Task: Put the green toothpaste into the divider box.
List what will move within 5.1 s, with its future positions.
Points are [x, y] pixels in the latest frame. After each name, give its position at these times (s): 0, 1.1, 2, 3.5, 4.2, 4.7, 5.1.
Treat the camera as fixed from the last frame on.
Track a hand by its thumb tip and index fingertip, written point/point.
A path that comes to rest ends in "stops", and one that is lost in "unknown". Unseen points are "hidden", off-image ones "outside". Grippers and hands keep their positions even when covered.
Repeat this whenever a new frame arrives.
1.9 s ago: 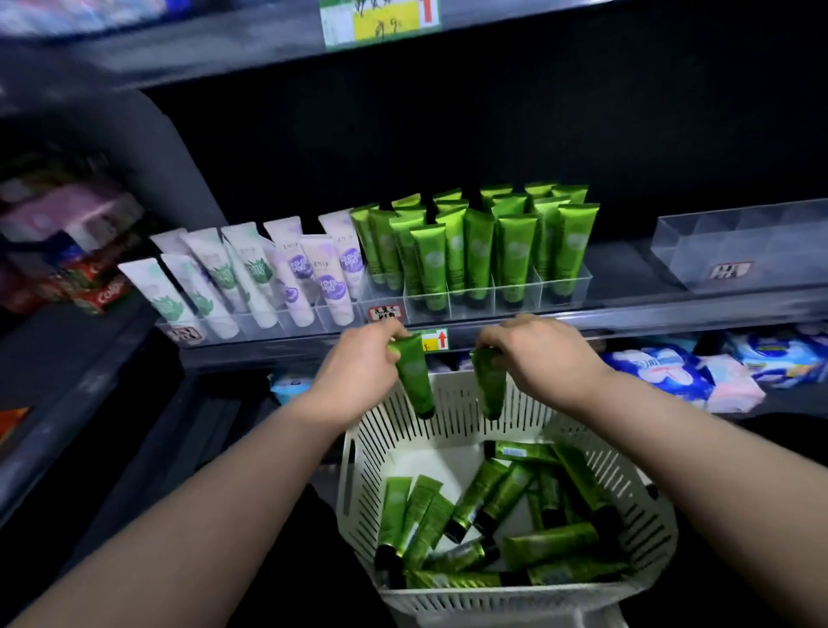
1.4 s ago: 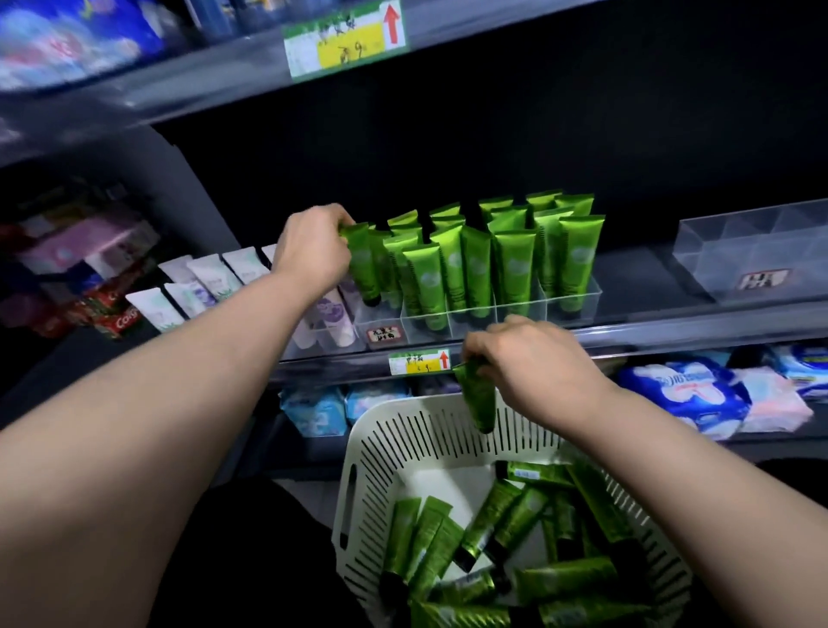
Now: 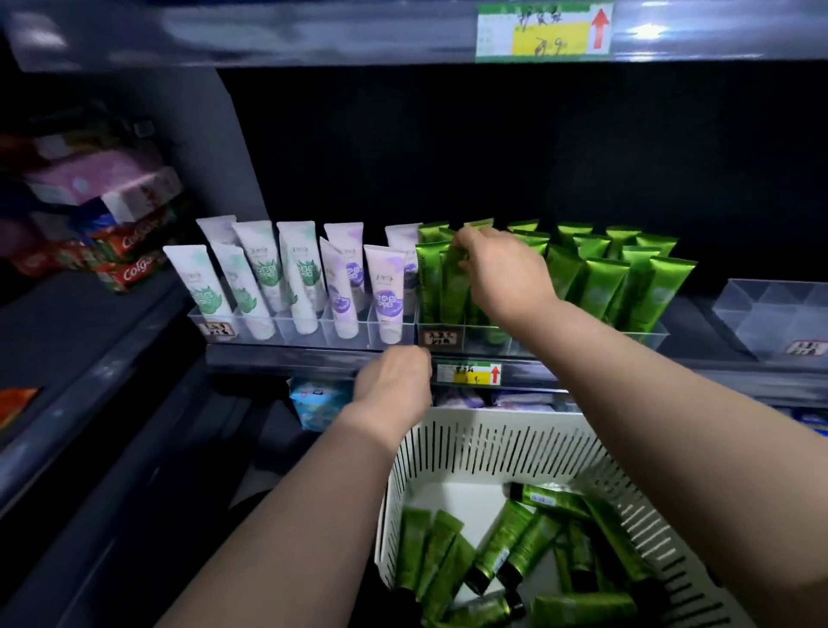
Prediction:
clear divider box full of green tubes: [543, 339] [543, 339] [541, 338] [540, 341] [533, 303] [533, 303] [523, 289]
clear plastic divider box: [779, 321] [779, 321] outside outside [824, 334] outside [800, 336]
left hand: [407, 374]/[423, 364] [520, 377]/[538, 349] [536, 362]/[557, 325] [523, 331]/[532, 323] [517, 297]/[522, 290] [532, 325]/[523, 291] [513, 307]/[519, 275]
right hand: [471, 259]/[459, 237] [681, 362]/[652, 350] [761, 357]/[742, 322] [750, 344]/[724, 326] [743, 335]/[711, 322] [742, 337]/[709, 323] [721, 340]/[683, 329]

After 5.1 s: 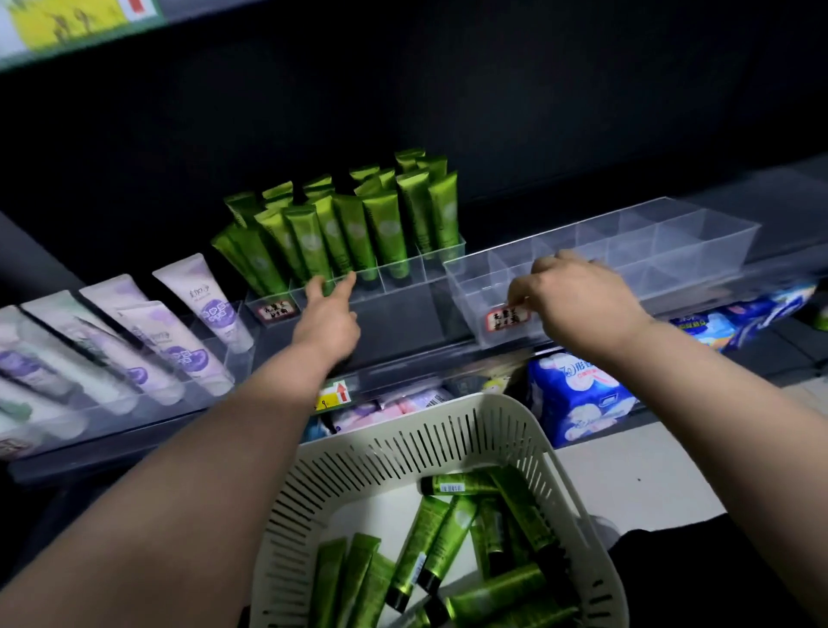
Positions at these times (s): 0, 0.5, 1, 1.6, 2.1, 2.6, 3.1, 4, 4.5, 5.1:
clear plastic divider box: [602, 269] [446, 300] [405, 309] [375, 313] [371, 312] [370, 315] stops
green toothpaste tube: [525, 510] [525, 510] [525, 510] [525, 510] [525, 510] [525, 510] [525, 510] [503, 510] [502, 483] [497, 454]
green toothpaste tube: [458, 484] [458, 484] [458, 484] [458, 484] [458, 484] [458, 484] [458, 484] [458, 484] [477, 485] [439, 457]
left hand: [347, 310]/[348, 270] [290, 335]/[305, 299] [265, 367]/[283, 347] [243, 365]/[273, 342] [241, 360]/[262, 346] [246, 367]/[268, 351] [331, 391]/[367, 362] [374, 506]/[391, 495] [429, 509]/[442, 495] [448, 502]/[452, 498]
right hand: [535, 294]/[503, 289] [391, 337]/[337, 323] [441, 351]/[411, 282] [371, 358]/[368, 293] [371, 355]/[364, 294] [389, 359]/[366, 306] [394, 358]/[377, 322] [498, 496]/[494, 471] [493, 469]/[484, 443] [495, 434]/[477, 414]

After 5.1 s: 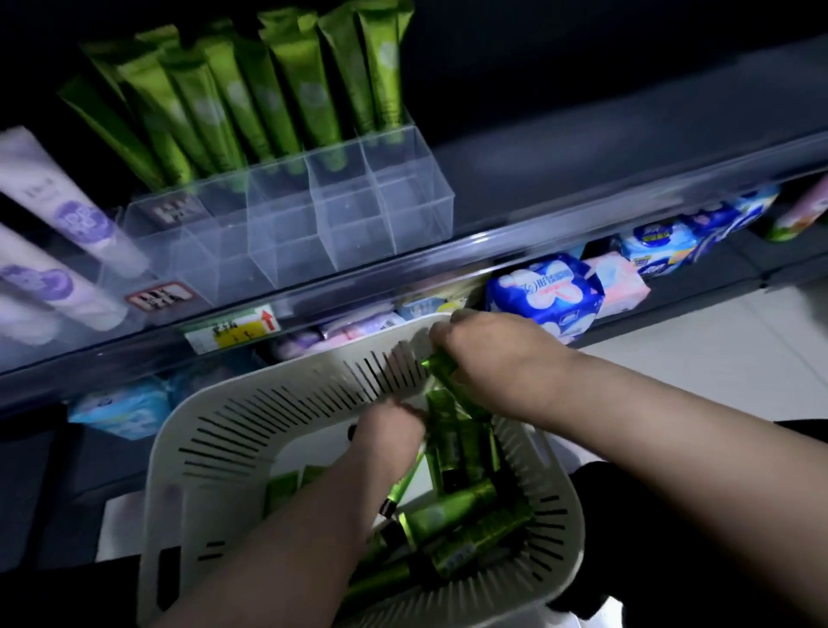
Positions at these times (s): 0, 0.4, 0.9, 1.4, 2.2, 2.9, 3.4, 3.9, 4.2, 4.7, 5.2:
green toothpaste tube: [453, 378] [427, 306] [423, 25] [412, 105] [403, 123] stops
green toothpaste tube: [381, 401] [340, 379] [279, 32] [366, 92] [369, 123] [369, 123] [369, 123] [369, 123] [369, 123] [369, 123] hidden
green toothpaste tube: [445, 434] [445, 434] [445, 434] [445, 434] [445, 434] [445, 434] [440, 405] [427, 417] [395, 371] [419, 96] [429, 151]
green toothpaste tube: [402, 483] [402, 483] [402, 483] [402, 483] [402, 483] [402, 483] [412, 453] [406, 469] [378, 431] [291, 165] [365, 91]
left hand: [403, 429]/[408, 425] [349, 368]/[342, 336] [280, 48]/[246, 14] [361, 86]/[342, 87] [311, 181]/[316, 151] [336, 457]/[345, 447] [396, 450]/[392, 432] [393, 501]/[388, 461] [390, 423]/[378, 419] [302, 164]/[283, 150] [369, 90]/[352, 98]
right hand: [450, 358]/[430, 336] [435, 268]/[420, 225] [463, 15]/outside [430, 89]/[431, 33] [447, 171]/[451, 115] [433, 406]/[416, 387] [430, 424]/[446, 394] [408, 406]/[421, 395] [383, 343]/[383, 313] [438, 69]/[440, 26] [433, 124]/[436, 78]

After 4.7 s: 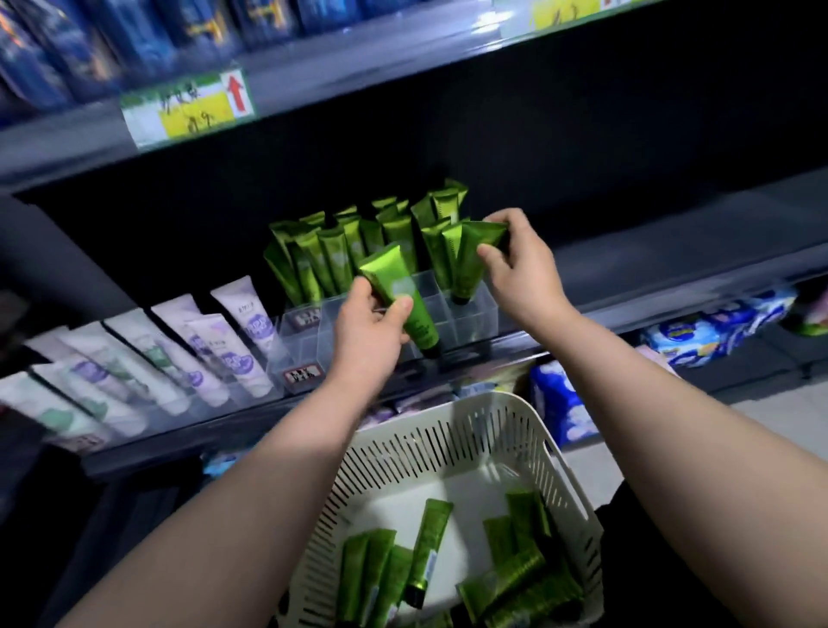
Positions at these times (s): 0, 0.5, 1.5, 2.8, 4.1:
green toothpaste tube: [472, 259] [478, 281] stops
green toothpaste tube: [401, 298] [438, 252] [452, 273] stops
green toothpaste tube: [428, 550] [428, 550] [428, 550] [460, 535] [434, 447]
green toothpaste tube: [392, 587] [392, 587] [392, 587] [386, 594] [399, 458]
left hand: [405, 295]/[397, 290] [440, 248]/[431, 254] [410, 373]/[413, 360] [369, 548]/[384, 541] [405, 450]/[401, 442]
right hand: [483, 245]/[483, 225] [481, 266]/[482, 240] [468, 372]/[478, 345] [449, 533]/[461, 494] [403, 421]/[411, 413]

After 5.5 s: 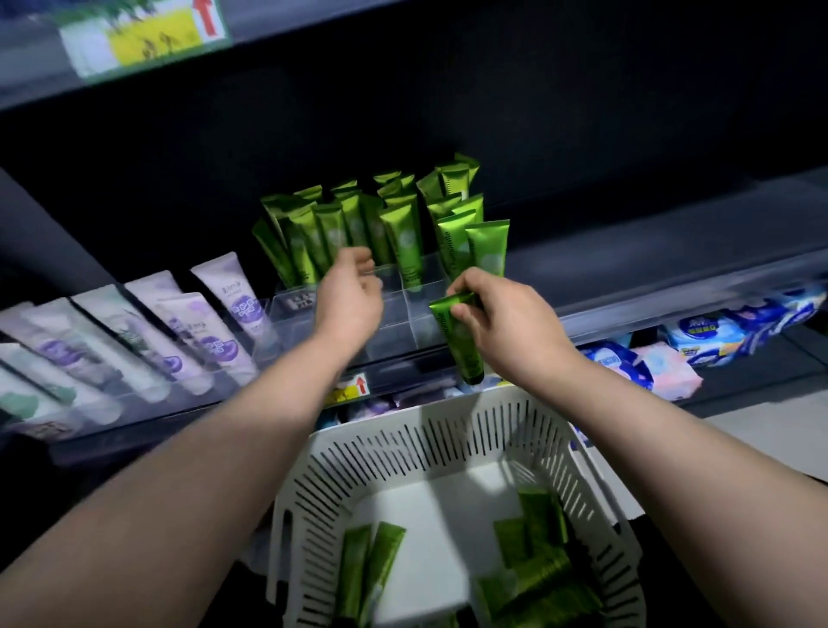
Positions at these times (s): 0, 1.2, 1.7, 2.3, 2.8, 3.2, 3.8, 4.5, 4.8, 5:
green toothpaste tube: [459, 337] [408, 238] [419, 251] [430, 251] stops
green toothpaste tube: [524, 579] [524, 579] [524, 579] [524, 579] [500, 591] [482, 520] [509, 461] [491, 428] [473, 375] [477, 335]
green toothpaste tube: [550, 609] [550, 609] [550, 609] [550, 609] [550, 609] [550, 609] [545, 614] [421, 475] [396, 390] [390, 309]
left hand: [370, 277]/[368, 254] [367, 315]/[366, 298] [366, 322]/[375, 294] [398, 395]/[413, 382] [392, 464]/[398, 452] [390, 479]/[397, 467] [518, 609]/[513, 594] [430, 487]/[419, 505] [395, 397]/[401, 394] [389, 302]/[390, 295]
right hand: [452, 301]/[446, 293] [420, 214]/[405, 188] [431, 219]/[410, 194] [475, 393]/[444, 379] [515, 579]/[491, 545] [486, 523]/[470, 498] [497, 434]/[497, 415] [480, 397]/[482, 369] [469, 353]/[472, 326] [473, 305]/[473, 264]

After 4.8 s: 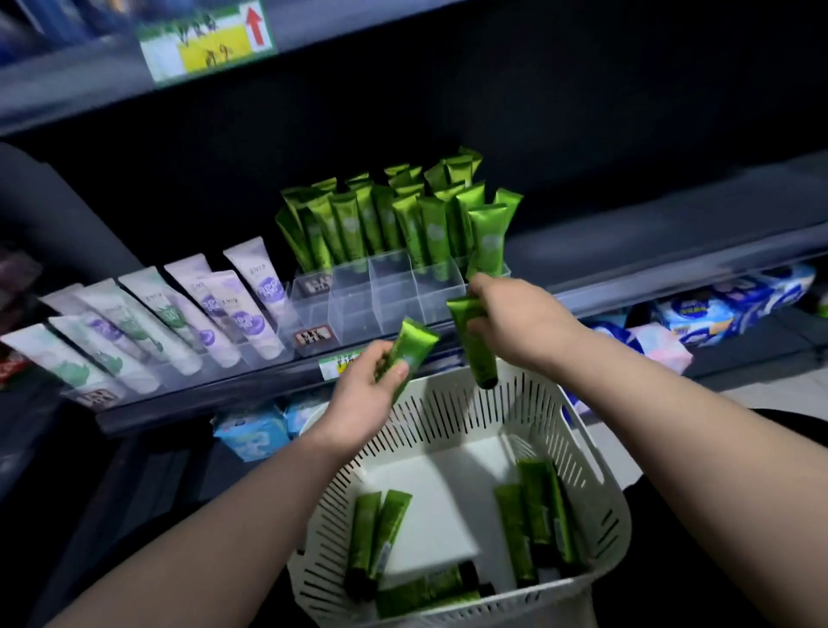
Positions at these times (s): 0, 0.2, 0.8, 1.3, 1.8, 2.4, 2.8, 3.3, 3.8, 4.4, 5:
green toothpaste tube: [475, 341] [479, 303] [486, 285] [476, 313] [421, 237] [438, 260] stops
green toothpaste tube: [406, 356] [401, 282] [420, 251] stops
green toothpaste tube: [362, 540] [362, 540] [362, 540] [362, 540] [362, 540] [362, 540] [362, 540] [366, 507] [380, 482] [397, 455] [408, 453]
green toothpaste tube: [387, 537] [387, 537] [387, 537] [387, 537] [387, 537] [387, 537] [387, 537] [387, 537] [421, 535] [406, 563] [434, 493]
left hand: [405, 361]/[411, 358] [400, 277]/[401, 269] [416, 246]/[410, 248] [395, 309]/[399, 289] [375, 344]/[379, 318] [390, 331]/[396, 302] [383, 381]/[399, 372] [387, 518]/[383, 510] [408, 513]/[411, 482] [393, 472]/[381, 460] [405, 467]/[401, 452]
right hand: [470, 319]/[473, 296] [474, 276]/[474, 241] [487, 261]/[474, 236] [478, 291]/[464, 270] [434, 216]/[428, 188] [446, 241]/[435, 208] [454, 349]/[437, 337] [455, 459]/[438, 460] [464, 470]/[447, 473] [431, 523]/[415, 508] [444, 500]/[439, 485]

